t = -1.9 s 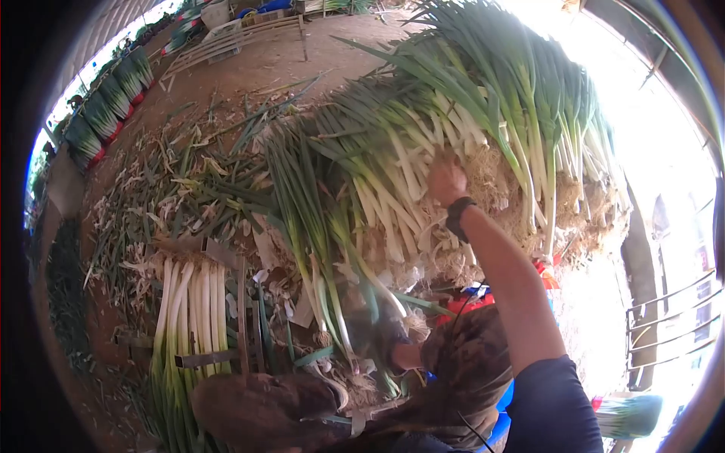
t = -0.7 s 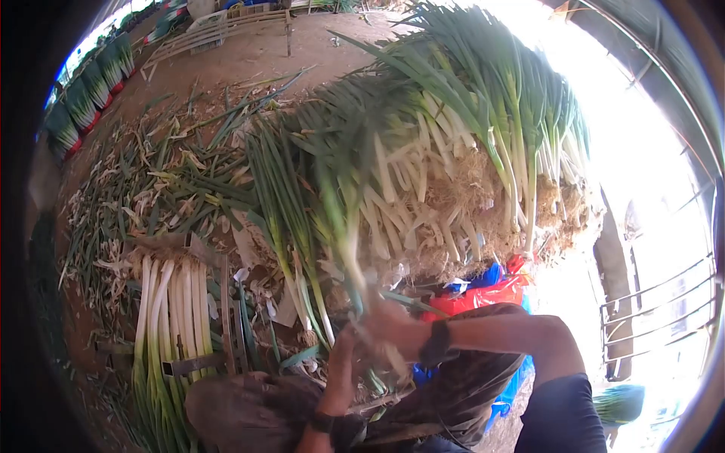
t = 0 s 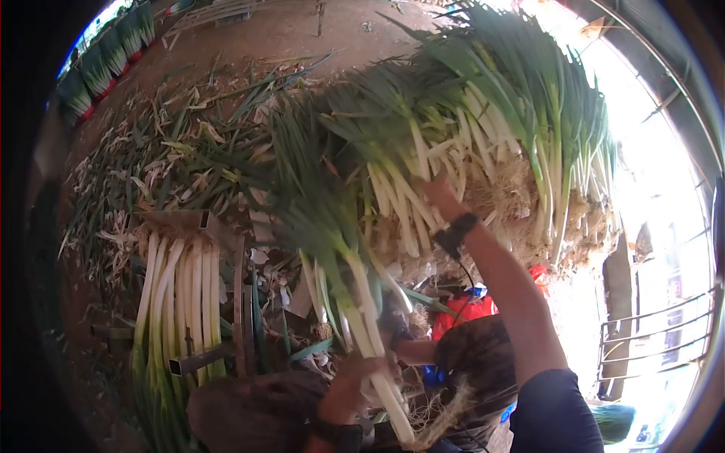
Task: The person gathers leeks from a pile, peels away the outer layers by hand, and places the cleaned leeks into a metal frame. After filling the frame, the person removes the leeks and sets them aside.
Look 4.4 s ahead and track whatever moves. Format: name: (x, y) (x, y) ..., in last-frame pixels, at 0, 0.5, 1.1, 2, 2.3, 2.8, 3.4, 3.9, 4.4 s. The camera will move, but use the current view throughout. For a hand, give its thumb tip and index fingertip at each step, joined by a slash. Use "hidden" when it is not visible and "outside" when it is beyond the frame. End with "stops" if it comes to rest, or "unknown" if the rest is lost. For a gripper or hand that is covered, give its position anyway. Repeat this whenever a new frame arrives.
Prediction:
bunch of leeks: (346, 272) (326, 284) (336, 284) (322, 277) (321, 280) (278, 293) (283, 285) (292, 287) (312, 277)
left hand: (378, 360)/(384, 342) (368, 338)/(365, 336) (371, 340)/(367, 334) (359, 330)/(357, 329) (362, 330)/(360, 330) (330, 329)/(324, 330) (340, 328)/(330, 326) (347, 329)/(343, 326) (364, 333)/(362, 327)
right hand: (415, 178)/(427, 173) (379, 296)/(387, 284) (403, 266)/(403, 251) (388, 283)/(387, 283) (390, 305)/(390, 298) (358, 307)/(364, 302) (368, 299)/(376, 294) (361, 311)/(369, 295) (386, 315)/(381, 311)

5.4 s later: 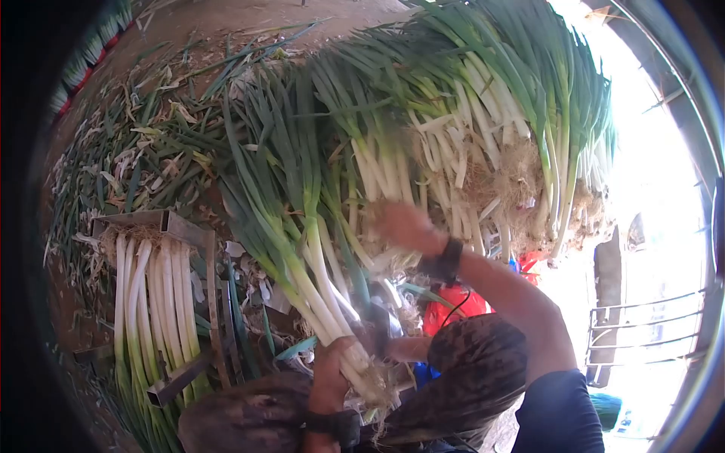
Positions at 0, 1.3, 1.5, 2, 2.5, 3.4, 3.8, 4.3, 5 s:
bunch of leeks: (297, 266) (300, 293) (301, 290) (290, 287) (282, 292) (335, 361) (353, 437) (334, 445) hidden
left hand: (350, 341)/(352, 329) (357, 356)/(357, 338) (353, 355)/(354, 343) (348, 343)/(346, 339) (350, 368)/(354, 363) (375, 409)/(379, 396) outside outside unknown
right hand: (376, 228)/(385, 215) (360, 357)/(346, 336) (356, 324)/(352, 311) (344, 298)/(358, 286) (426, 315)/(422, 305) (409, 427)/(399, 415) (344, 321)/(360, 292) (491, 178)/(487, 152) unknown

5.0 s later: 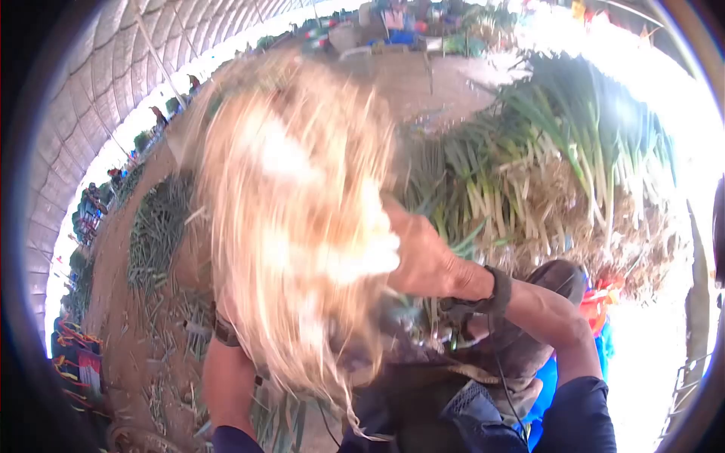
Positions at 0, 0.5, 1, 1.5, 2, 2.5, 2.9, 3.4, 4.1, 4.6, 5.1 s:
bunch of leeks: (328, 283) (468, 246) (481, 252) (456, 273) (452, 277) (486, 212) (445, 161) (112, 277) (301, 272) (308, 269) (309, 268)
left hand: (331, 216)/(341, 196) (480, 282)/(479, 240) (495, 265)/(467, 213) (424, 154)/(440, 125) (496, 76)/(456, 82) (458, 198)/(370, 107) (467, 152)/(403, 116) (170, 113)/(141, 89) (290, 272)/(274, 251) (313, 273)/(299, 243) (316, 270)/(301, 241)
right hand: (371, 264)/(346, 228) (496, 195)/(448, 158) (481, 213)/(474, 175) (447, 235)/(435, 188) (444, 241)/(436, 200) (541, 114)/(487, 83) (451, 32)/(440, 10) unknown

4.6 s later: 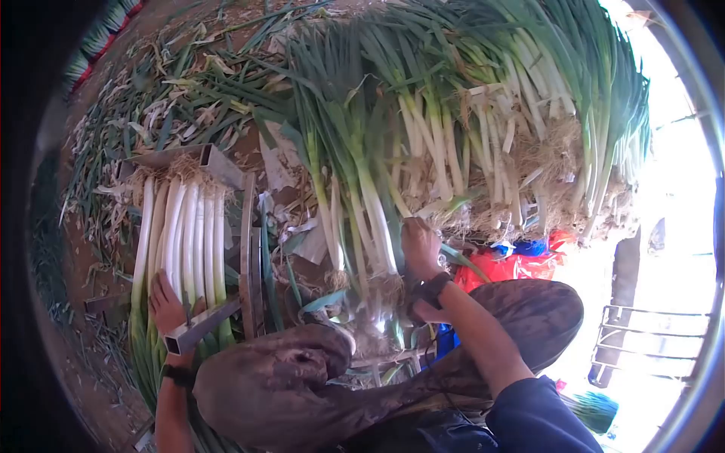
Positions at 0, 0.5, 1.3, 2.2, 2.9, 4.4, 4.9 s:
small bunch of leeks: (365, 181) (363, 178) (348, 186) (665, 166) (356, 182) (452, 376) (546, 338)
left hand: (196, 301)/(158, 270) (198, 299)/(159, 269) (197, 299)/(158, 269) (185, 316)/(159, 283) outside (443, 379)/(465, 372) (561, 428)/(585, 408)
right hand: (404, 229)/(404, 225) (379, 255)/(391, 238) (391, 254)/(397, 243) (680, 334)/(657, 276) (375, 238)/(375, 232) (503, 424)/(483, 420) (611, 366)/(611, 312)

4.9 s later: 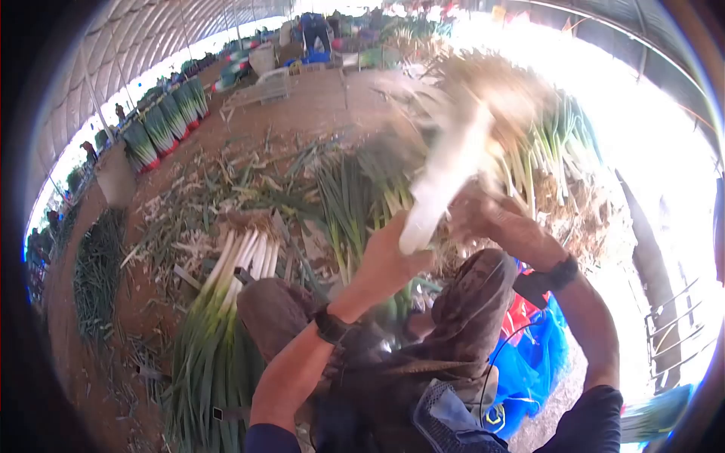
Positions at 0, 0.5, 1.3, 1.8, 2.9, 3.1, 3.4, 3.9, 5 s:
small bunch of leeks: (419, 232) (413, 252) (396, 257) (413, 261) (399, 217) (391, 218) (393, 216) (382, 221) (417, 249)
left hand: (429, 256)/(422, 225) (428, 256)/(415, 225) (261, 113)/(270, 119) (281, 189)/(275, 143) (410, 234)/(401, 210) (375, 219)/(366, 200) (407, 227)/(397, 214) (379, 248)/(380, 221) (429, 265)/(432, 242)
right hand: (475, 227)/(461, 205) (409, 218)/(397, 189) (368, 238)/(357, 218) (399, 250)/(390, 238) (385, 151)/(386, 140) (390, 125)/(403, 122) (380, 126)/(374, 138) (433, 102)/(403, 117) (384, 149)/(368, 145)

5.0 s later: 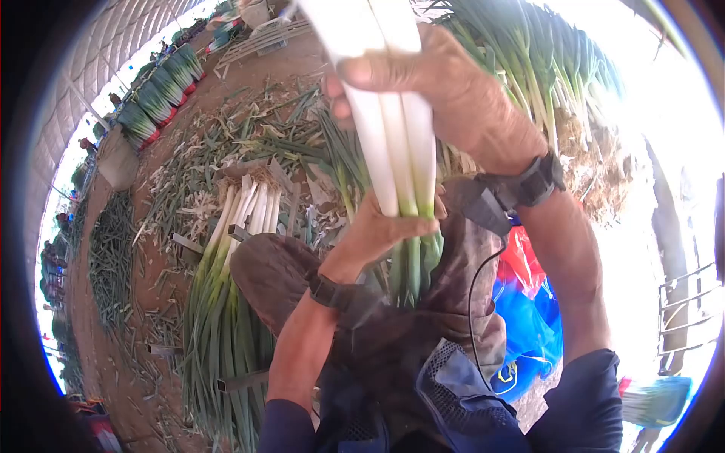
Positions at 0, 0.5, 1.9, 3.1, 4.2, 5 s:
small bunch of leeks: (410, 198) (154, 134) (245, 233) (253, 223) stops
pair of leeks: hidden hidden hidden (407, 127) (328, 172) (254, 196)
left hand: (433, 215)/(437, 185) (192, 42)/(190, 6) (255, 256)/(255, 250) (271, 246)/(261, 227) (267, 250)/(260, 239) (242, 242)/(261, 239)

